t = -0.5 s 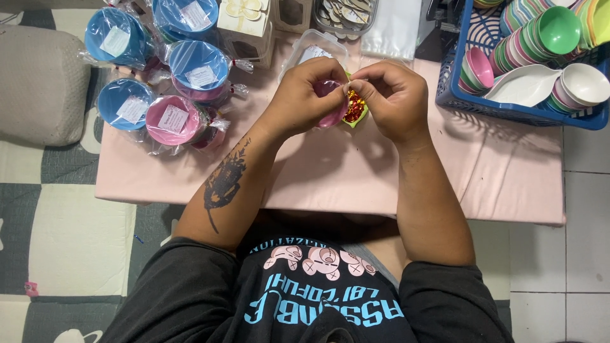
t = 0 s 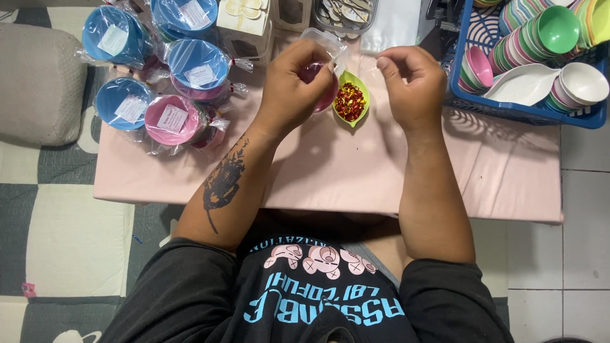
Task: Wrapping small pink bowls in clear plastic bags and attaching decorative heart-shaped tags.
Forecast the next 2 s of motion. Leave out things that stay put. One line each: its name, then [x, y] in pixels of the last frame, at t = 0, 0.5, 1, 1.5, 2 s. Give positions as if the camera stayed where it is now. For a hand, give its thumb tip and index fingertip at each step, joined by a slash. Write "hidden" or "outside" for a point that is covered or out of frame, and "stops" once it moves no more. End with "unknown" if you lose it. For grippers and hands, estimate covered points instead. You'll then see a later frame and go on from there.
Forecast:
small pink bowl in clear plastic bag: [319, 88] [326, 90] [326, 92] [327, 93] [331, 97]
left hand: [328, 67]/[326, 73] [331, 73]/[331, 76] [335, 77]/[332, 80] [336, 77]/[333, 81] [344, 77]/[341, 82]
right hand: [379, 61]/[378, 60] [349, 90]/[348, 80] [350, 85]/[349, 79] [355, 82]/[353, 80] [366, 71]/[364, 71]

